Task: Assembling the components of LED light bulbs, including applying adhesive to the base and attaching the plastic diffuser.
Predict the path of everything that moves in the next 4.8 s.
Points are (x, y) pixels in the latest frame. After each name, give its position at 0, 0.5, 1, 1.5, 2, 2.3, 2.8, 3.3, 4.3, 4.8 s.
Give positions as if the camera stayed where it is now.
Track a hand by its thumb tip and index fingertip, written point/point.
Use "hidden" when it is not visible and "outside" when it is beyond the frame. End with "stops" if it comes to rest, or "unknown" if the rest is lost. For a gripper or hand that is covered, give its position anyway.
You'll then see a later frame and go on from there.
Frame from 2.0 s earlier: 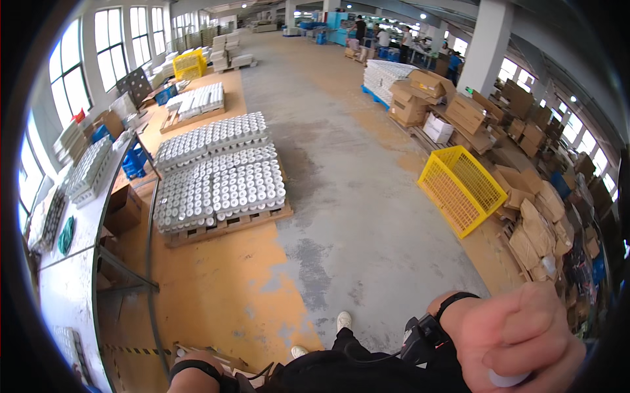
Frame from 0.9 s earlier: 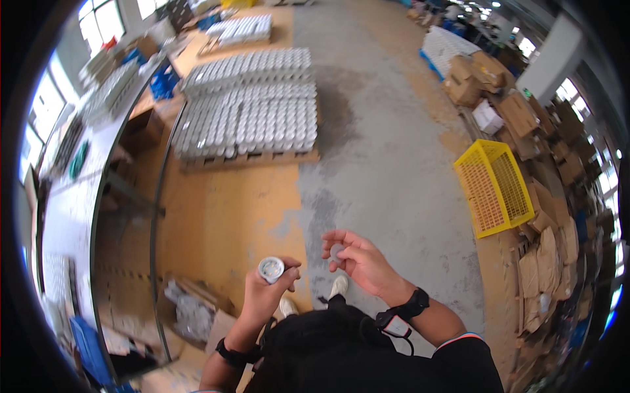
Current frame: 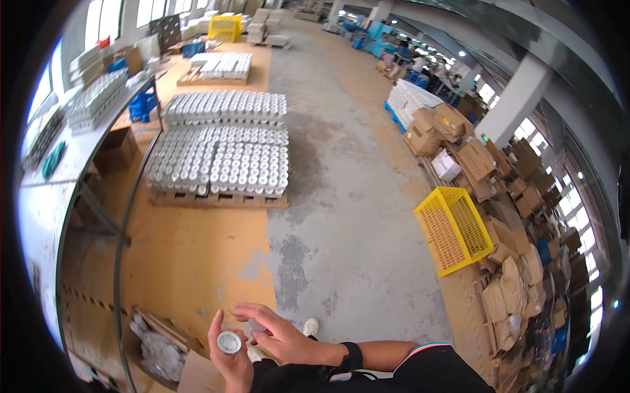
small white LED bulb body: (228, 343) (161, 286) (111, 189) (79, 166) (69, 161) (66, 155) (55, 160) (53, 171) stops
round translucent plastic diffuser: (243, 297) (193, 282) (119, 211) (88, 165) (78, 151) (75, 150) (60, 153) (58, 165) (61, 158) (60, 166)
left hand: (245, 332)/(223, 311) (176, 280)/(171, 268) (120, 181)/(116, 178) (83, 160)/(77, 158) (72, 154)/(71, 158) (69, 149)/(68, 154) (58, 156)/(55, 161) (55, 165)/(54, 171) (56, 161)/(56, 166) (57, 167)/(55, 171)
right hand: (257, 332)/(237, 309) (194, 274)/(182, 263) (126, 178)/(118, 164) (90, 159)/(91, 164) (79, 146)/(81, 149) (76, 146)/(78, 148) (61, 149)/(63, 151) (59, 161)/(61, 162) (61, 154)/(61, 159) (61, 163)/(62, 165)

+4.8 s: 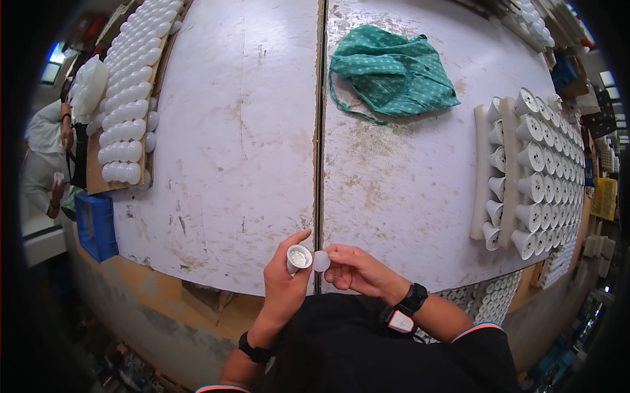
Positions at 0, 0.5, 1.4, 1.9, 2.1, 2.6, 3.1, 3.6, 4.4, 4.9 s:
small white LED bulb body: (298, 258) (258, 235) (258, 233) (257, 248) (258, 251) (271, 270) (342, 313) (323, 327) (319, 347) (316, 348)
round translucent plastic diffuser: (321, 261) (287, 245) (286, 235) (283, 243) (281, 246) (323, 273) (378, 315) (364, 344) (320, 368) (318, 357)
left hand: (311, 257)/(305, 235) (275, 231)/(270, 218) (273, 229)/(271, 219) (269, 240)/(262, 224) (268, 245)/(261, 228) (296, 270)/(291, 249) (364, 318)/(367, 298) (342, 337)/(350, 321) (326, 351)/(338, 346) (323, 350)/(335, 346)
right hand: (335, 251)/(326, 259) (298, 241)/(298, 248) (296, 233)/(298, 239) (296, 235)/(294, 240) (292, 252)/(288, 238) (330, 276)/(325, 265) (395, 309)/(374, 308) (375, 349)/(368, 336) (315, 371)/(328, 373) (312, 371)/(323, 371)

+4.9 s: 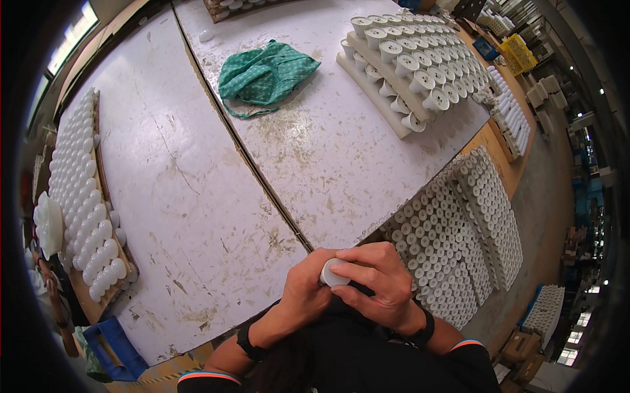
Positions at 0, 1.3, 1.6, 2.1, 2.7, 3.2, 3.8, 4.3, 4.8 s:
small white LED bulb body: (333, 274) (327, 281) (351, 268) (459, 318) (488, 353) (527, 346) (529, 342) (552, 325) (567, 293)
round translucent plastic diffuser: (336, 272) (331, 281) (352, 267) (461, 316) hidden hidden (530, 341) (552, 324) (567, 293)
left hand: (342, 275)/(345, 258) (349, 278)/(351, 265) (378, 269)/(382, 258) (462, 328)/(466, 320) (490, 353)/(489, 352) (529, 347)/(528, 348) (527, 345)/(527, 344) (550, 328)/(551, 326) (567, 296)/(567, 294)
right hand: (339, 284)/(341, 267) (347, 302)/(343, 281) (404, 300)/(410, 281) (496, 351)/(499, 338) outside outside outside (473, 377)/(472, 378) (539, 317)/(539, 317)

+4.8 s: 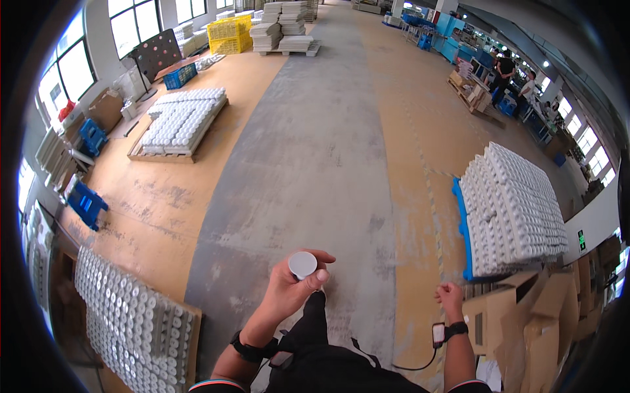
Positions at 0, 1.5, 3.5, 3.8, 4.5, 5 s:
small white LED bulb body: (302, 266) (412, 56) (455, 52) (458, 54) (469, 59) (480, 67)
round translucent plastic diffuser: (302, 263) (411, 56) (454, 52) (457, 54) (468, 59) (480, 67)
left hand: (329, 270)/(330, 260) (413, 59)/(413, 60) unknown
right hand: (439, 294)/(437, 296) (414, 53)/(413, 56) (454, 51)/(456, 53) (457, 53)/(459, 54) (469, 58)/(470, 60) (481, 67)/(480, 68)

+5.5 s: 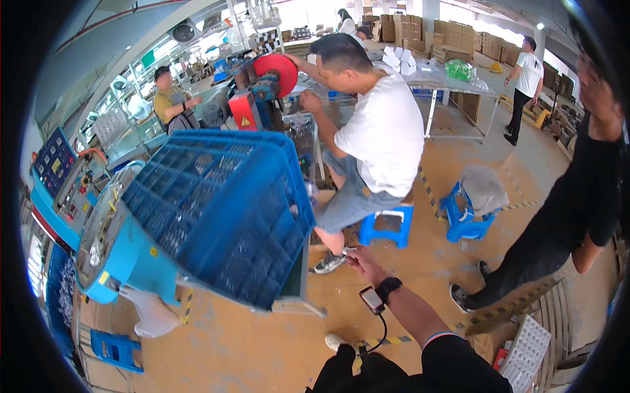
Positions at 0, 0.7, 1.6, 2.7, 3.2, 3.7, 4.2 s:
small white LED bulb body: (348, 252) (301, 182) hidden hidden hidden hidden hidden
round translucent plastic diffuser: (345, 252) (298, 183) hidden hidden hidden hidden hidden
right hand: (346, 252)/(344, 252) (301, 185)/(303, 178) (371, 280)/(374, 280) unknown

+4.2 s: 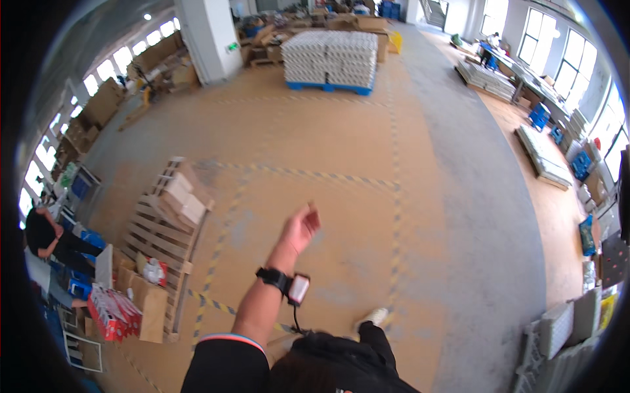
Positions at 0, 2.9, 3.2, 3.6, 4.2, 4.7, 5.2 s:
right hand: (427, 387)/(425, 389) (539, 119)/(539, 121) (539, 122)/(539, 124) (542, 127)/(542, 129) (542, 102)/(542, 102) stops

